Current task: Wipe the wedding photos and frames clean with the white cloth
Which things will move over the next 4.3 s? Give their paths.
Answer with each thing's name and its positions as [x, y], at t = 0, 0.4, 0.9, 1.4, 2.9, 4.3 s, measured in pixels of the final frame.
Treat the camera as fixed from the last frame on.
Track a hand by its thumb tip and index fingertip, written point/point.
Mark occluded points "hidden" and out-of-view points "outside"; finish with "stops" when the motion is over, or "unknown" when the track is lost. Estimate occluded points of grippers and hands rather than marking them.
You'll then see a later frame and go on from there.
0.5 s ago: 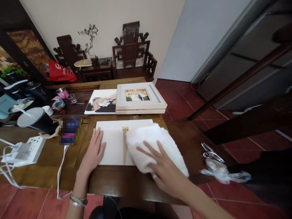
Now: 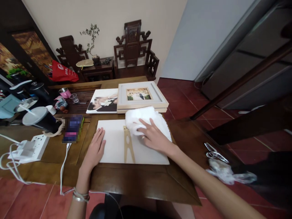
white cloth: [146, 123] [159, 159] [150, 122] [167, 161] [136, 150] [122, 130]
left hand: [105, 141]/[106, 130] [106, 140]/[106, 130] [105, 141]/[106, 130] [106, 141]/[106, 130] [105, 141]/[106, 130] [98, 137]/[101, 128]
right hand: [144, 137]/[136, 135] [166, 188]/[153, 186] [149, 137]/[140, 134] [174, 191]/[156, 188] [127, 171]/[119, 165] [110, 149]/[105, 143]

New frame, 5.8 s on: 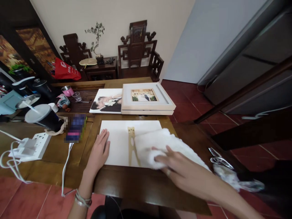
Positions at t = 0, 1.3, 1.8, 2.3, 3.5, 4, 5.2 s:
white cloth: [165, 148] [155, 125] [163, 143] [157, 129] [136, 141] [140, 162] [131, 130]
right hand: [166, 165]/[153, 164] [150, 139]/[141, 136] [169, 162]/[156, 160] [161, 146]/[150, 144] [138, 164]/[125, 158] [126, 188]/[122, 181] [119, 146]/[114, 141]

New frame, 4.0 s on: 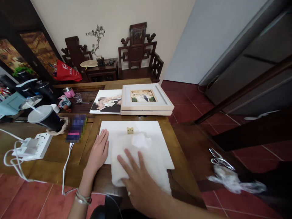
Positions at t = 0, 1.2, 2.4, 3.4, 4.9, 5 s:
white cloth: [138, 161] [130, 130] [132, 121] [155, 133] [148, 127] [147, 135]
right hand: [124, 186]/[121, 180] [118, 146]/[114, 140] [122, 126]/[119, 127] [152, 150]/[144, 150] [142, 143]/[132, 139] [141, 149]/[130, 145]

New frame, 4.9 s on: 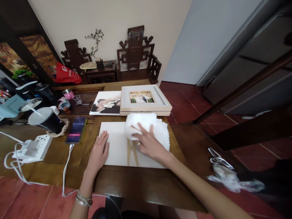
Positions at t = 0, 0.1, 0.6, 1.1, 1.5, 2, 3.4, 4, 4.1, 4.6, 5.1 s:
white cloth: [147, 128] [146, 135] [144, 139] [141, 159] [132, 131] [135, 155] [128, 155] [115, 123] [120, 122] [154, 136] [152, 124]
left hand: [109, 143]/[110, 133] [109, 143]/[110, 133] [109, 143]/[110, 133] [109, 143]/[110, 133] [109, 143]/[110, 132] [108, 143]/[110, 132] [101, 142]/[103, 130] [109, 144]/[112, 134] [109, 144]/[111, 133] unknown
right hand: [141, 143]/[132, 140] [141, 149]/[130, 146] [143, 158]/[130, 156] [136, 186]/[125, 181] [123, 148]/[117, 143] [123, 182]/[117, 174] [119, 182]/[110, 177] [107, 131]/[102, 131] [112, 129]/[107, 129] [155, 154]/[145, 153] [152, 135]/[145, 135]

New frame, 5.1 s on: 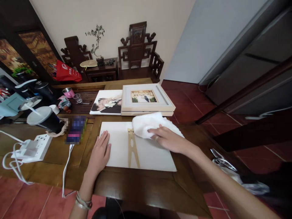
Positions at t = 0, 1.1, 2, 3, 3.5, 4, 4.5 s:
white cloth: [154, 125] [149, 140] [148, 151] [137, 154] [134, 155] [129, 129] [132, 150]
right hand: [154, 136]/[146, 137] [143, 162]/[132, 158] [144, 174]/[132, 172] [125, 182]/[120, 177] [119, 175]/[114, 169] [118, 147]/[114, 142] [119, 171]/[112, 165]

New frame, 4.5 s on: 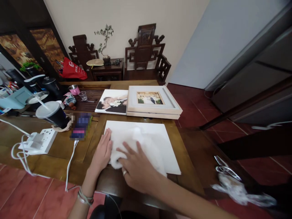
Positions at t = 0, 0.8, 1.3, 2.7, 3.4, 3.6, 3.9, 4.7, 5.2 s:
white cloth: [137, 149] [159, 128] [163, 144] [179, 165] [153, 158] [151, 143] [145, 137] [139, 144] [137, 133]
right hand: [123, 169]/[116, 162] [151, 139]/[143, 137] [161, 165]/[152, 166] [182, 185]/[168, 185] [149, 182]/[137, 179] [146, 161]/[134, 157] [133, 156]/[126, 148] [122, 163]/[119, 157] [123, 150]/[119, 143]

